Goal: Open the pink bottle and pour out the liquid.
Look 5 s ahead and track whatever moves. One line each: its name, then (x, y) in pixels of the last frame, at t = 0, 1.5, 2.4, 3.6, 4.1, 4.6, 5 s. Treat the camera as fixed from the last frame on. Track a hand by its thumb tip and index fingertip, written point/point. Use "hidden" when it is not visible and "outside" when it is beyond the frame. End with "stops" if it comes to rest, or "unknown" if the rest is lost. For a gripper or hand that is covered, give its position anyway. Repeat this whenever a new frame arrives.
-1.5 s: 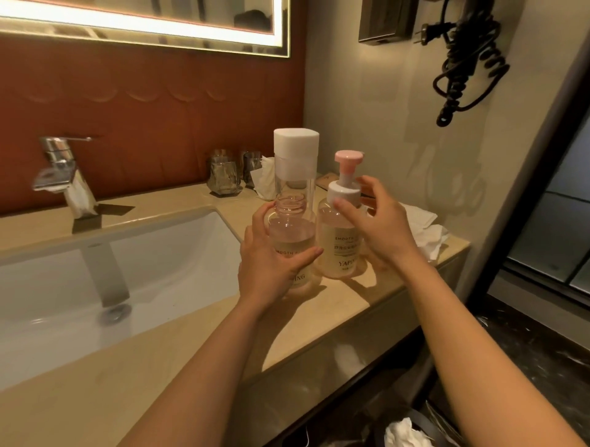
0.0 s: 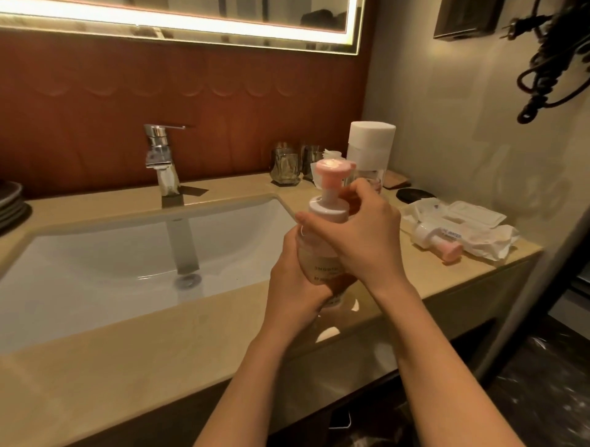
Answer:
pink and white pump head: (331, 188) (320, 192) (316, 188) hidden (503, 254) (415, 244) (409, 239)
right hand: (295, 209)/(329, 189) (309, 214)/(330, 137) (310, 204)/(349, 128) (440, 140)/(480, 114) (483, 247)/(540, 232) (392, 253)/(422, 234) (392, 243)/(413, 215)

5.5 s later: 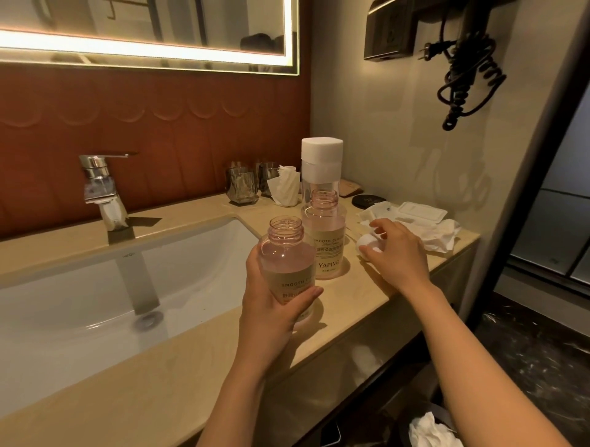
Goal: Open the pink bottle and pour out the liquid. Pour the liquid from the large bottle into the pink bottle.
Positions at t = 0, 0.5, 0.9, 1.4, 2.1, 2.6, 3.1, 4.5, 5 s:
pink and white pump head: (373, 245) (360, 260) stops
large clear bottle: (321, 185) (321, 185) (314, 187) (312, 183) (231, 127) (145, 264) (151, 303) (149, 322) (136, 315)
white square bottle cap: (323, 150) (323, 150) (320, 148) (317, 144) (229, 32) (138, 136) (124, 156) (153, 217) (158, 102)
left hand: (326, 293)/(277, 238) (320, 285)/(267, 228) (321, 287)/(253, 225) (324, 285)/(261, 228) (246, 186)/(162, 145) (214, 252)/(152, 216) (217, 293)/(162, 241) (209, 325)/(143, 279) (203, 328)/(137, 271)
right hand: (359, 243)/(369, 221) (310, 163)/(352, 127) (305, 180)/(331, 138) (306, 175)/(327, 131) (218, 95)/(245, 23) (113, 146)/(147, 104) (56, 162)/(136, 156) (67, 192)/(154, 217) (158, 125)/(142, 77)

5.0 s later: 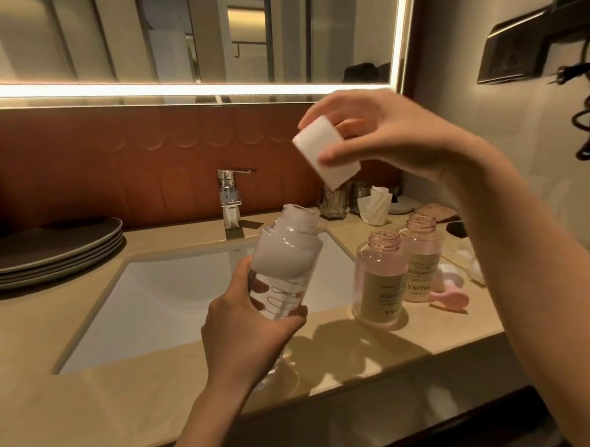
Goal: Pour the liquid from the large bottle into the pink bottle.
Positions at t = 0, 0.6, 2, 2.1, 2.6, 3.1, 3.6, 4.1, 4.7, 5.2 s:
large clear bottle: (277, 293) (317, 279) (306, 259) (304, 258) (312, 255) (307, 254) (304, 249) (302, 245) (302, 238) (302, 235)
white square bottle cap: (325, 151) (507, 269) (491, 297) stops
left hand: (316, 315)/(272, 263) (349, 300)/(313, 249) (332, 281)/(303, 230) (323, 280)/(301, 228) (326, 279)/(317, 223) (315, 277)/(314, 221) (313, 275)/(316, 218) (310, 271)/(319, 216) (306, 265)/(317, 215) (304, 262)/(319, 210)
right hand: (311, 161)/(300, 127) (490, 263)/(487, 232) (346, 292)/(402, 233) (349, 295)/(397, 239) (353, 304)/(384, 258) (354, 302)/(376, 261) (360, 303)/(378, 259) stops

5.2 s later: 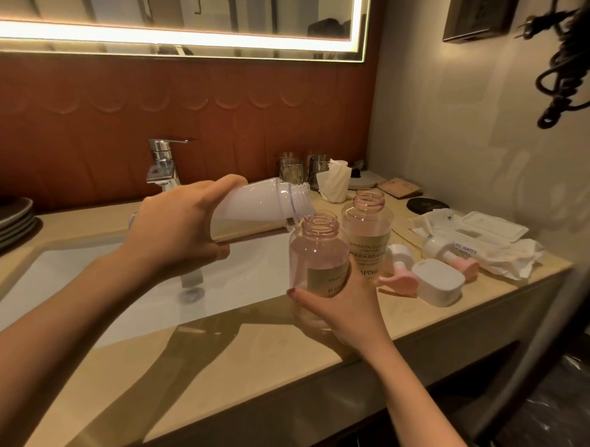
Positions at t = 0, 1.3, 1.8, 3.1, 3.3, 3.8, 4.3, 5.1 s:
left hand: (232, 248)/(246, 185) (229, 245)/(247, 183) (226, 243)/(247, 182) (225, 242)/(246, 178) (224, 243)/(246, 180) (223, 241)/(244, 178) (223, 240)/(245, 177) (223, 237)/(245, 172)

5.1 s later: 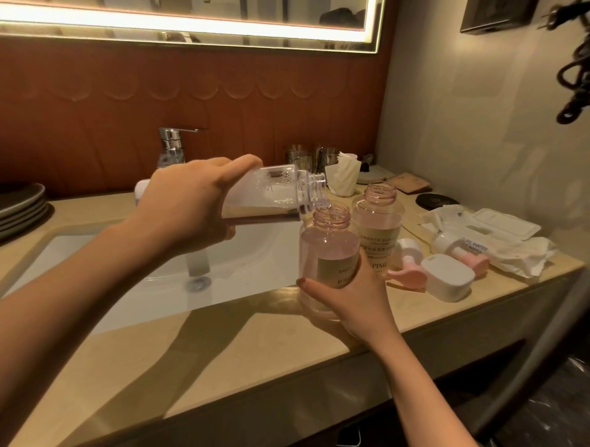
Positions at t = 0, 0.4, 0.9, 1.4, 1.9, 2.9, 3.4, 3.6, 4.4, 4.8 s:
left hand: (233, 226)/(257, 161) (232, 222)/(257, 158) (233, 224)/(256, 160) (232, 223)/(257, 158) (233, 221)/(259, 158) (235, 223)/(261, 159) (235, 221)/(261, 161) (237, 220)/(263, 161) (238, 216)/(264, 157) (239, 214)/(265, 153)

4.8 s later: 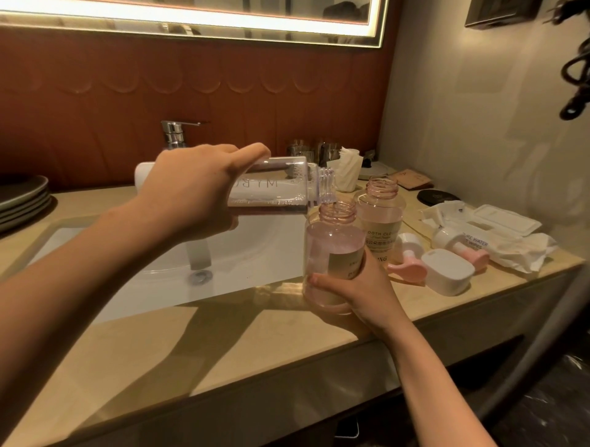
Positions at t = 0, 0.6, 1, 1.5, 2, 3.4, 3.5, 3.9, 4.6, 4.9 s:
large clear bottle: (238, 185) (238, 185) (237, 186) (238, 184) (238, 184) (241, 227) (237, 231) (236, 238) (248, 241) (249, 241)
left hand: (242, 207)/(268, 146) (240, 208)/(268, 148) (241, 206)/(267, 146) (241, 206)/(267, 147) (240, 207)/(265, 145) (281, 255)/(248, 193) (275, 259)/(242, 199) (274, 256)/(238, 206) (290, 272)/(250, 210) (290, 271)/(250, 209)
right hand: (310, 282)/(325, 236) (309, 283)/(326, 231) (329, 258)/(325, 231) (331, 261)/(326, 232) (333, 260)/(327, 232) (328, 259)/(328, 232) (328, 259)/(329, 232) (327, 257)/(329, 231) (314, 263)/(341, 225) (305, 260)/(349, 218)

